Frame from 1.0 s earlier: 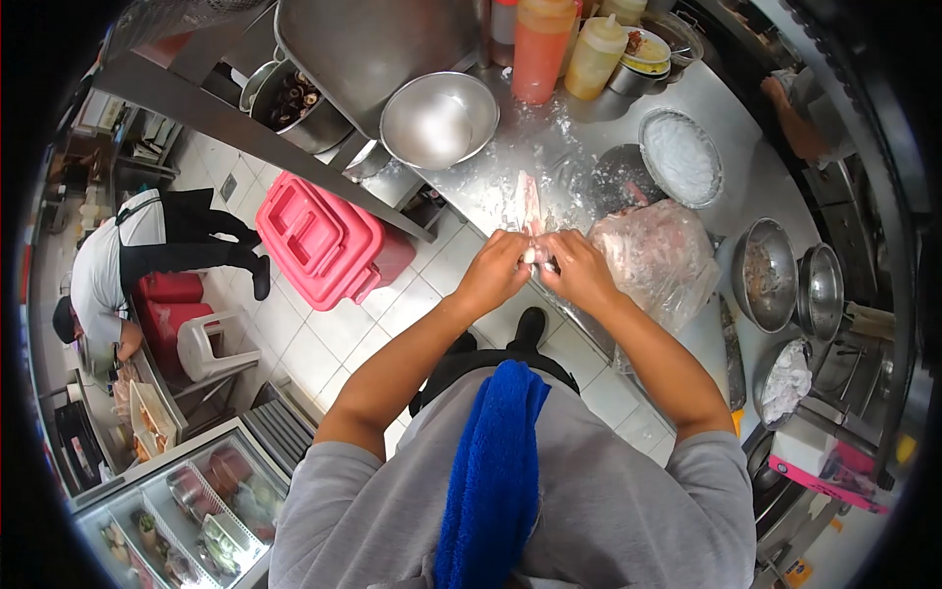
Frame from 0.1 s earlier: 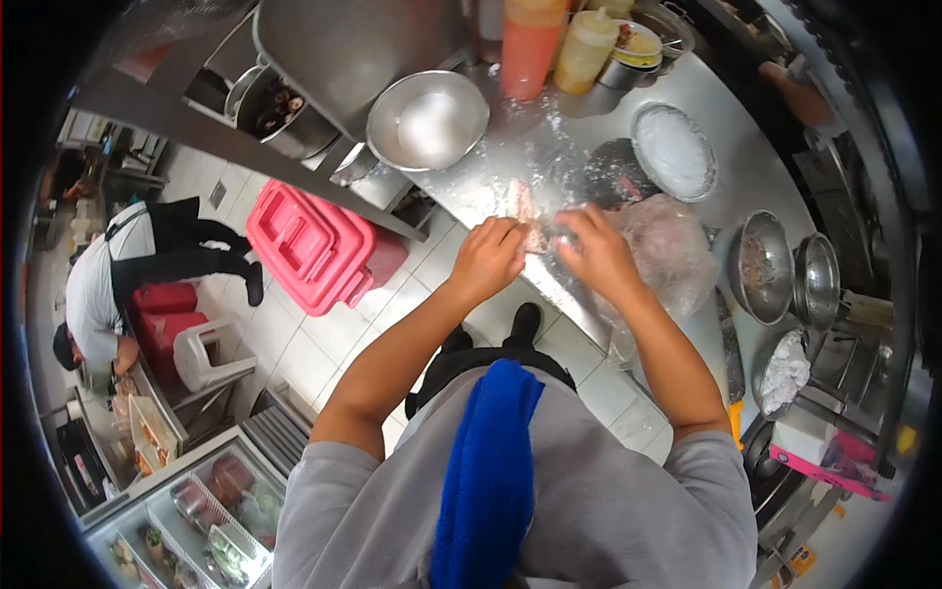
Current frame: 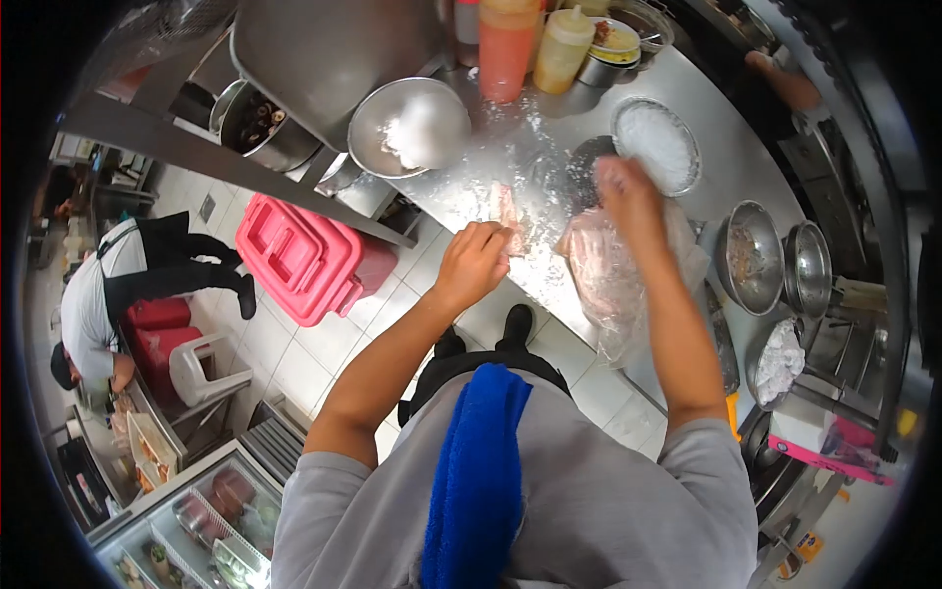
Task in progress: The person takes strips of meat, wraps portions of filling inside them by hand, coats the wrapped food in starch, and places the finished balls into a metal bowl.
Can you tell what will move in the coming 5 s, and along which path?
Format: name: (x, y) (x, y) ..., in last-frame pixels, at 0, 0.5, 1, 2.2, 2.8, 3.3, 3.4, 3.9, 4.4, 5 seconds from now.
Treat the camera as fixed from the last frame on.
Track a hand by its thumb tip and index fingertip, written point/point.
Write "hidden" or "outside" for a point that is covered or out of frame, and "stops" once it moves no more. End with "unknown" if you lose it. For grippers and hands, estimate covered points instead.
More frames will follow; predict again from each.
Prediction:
meat strip wrapped around filling: (509, 228) (508, 230) (512, 243) (505, 235) (510, 217) (514, 219) (512, 219) (512, 219) (508, 212) (507, 198)
left hand: (501, 256)/(510, 234) (500, 260)/(506, 242) (502, 266)/(507, 247) (503, 252)/(499, 227) (493, 242)/(505, 215) (498, 236)/(507, 211) (499, 235)/(507, 209) (501, 232)/(510, 206) (505, 224)/(508, 198) (492, 222)/(504, 191)
right hand: (599, 184)/(598, 165) (619, 158)/(618, 150) (505, 203)/(500, 196) (521, 251)/(509, 226) (524, 221)/(516, 198) (530, 218)/(528, 210) (529, 220)/(527, 214) (524, 219)/(524, 213) (519, 238)/(509, 210) (515, 213)/(505, 189)

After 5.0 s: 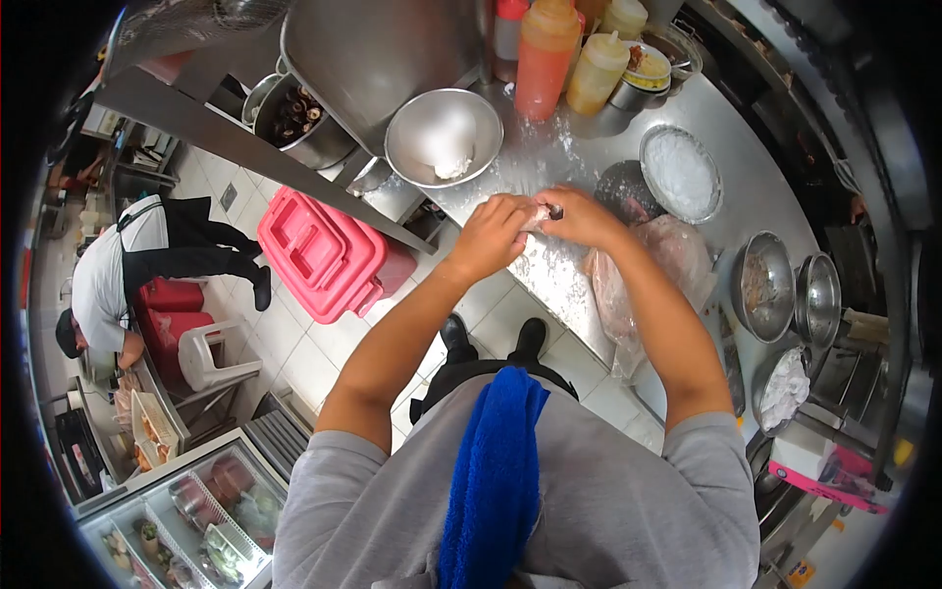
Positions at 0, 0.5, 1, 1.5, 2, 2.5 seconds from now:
meat strip wrapped around filling: (537, 215) (530, 209) (501, 210) (501, 221) (510, 229) (514, 239)
left hand: (521, 237)/(536, 208) (527, 224)/(526, 198) (491, 218)/(488, 203) (466, 198)/(506, 193) (473, 200)/(519, 203) (471, 206)/(523, 211)
right hand: (543, 230)/(535, 206) (541, 228)/(532, 198) (532, 212)/(519, 188) (509, 213)/(497, 209) (522, 257)/(519, 220) (513, 276)/(518, 238)

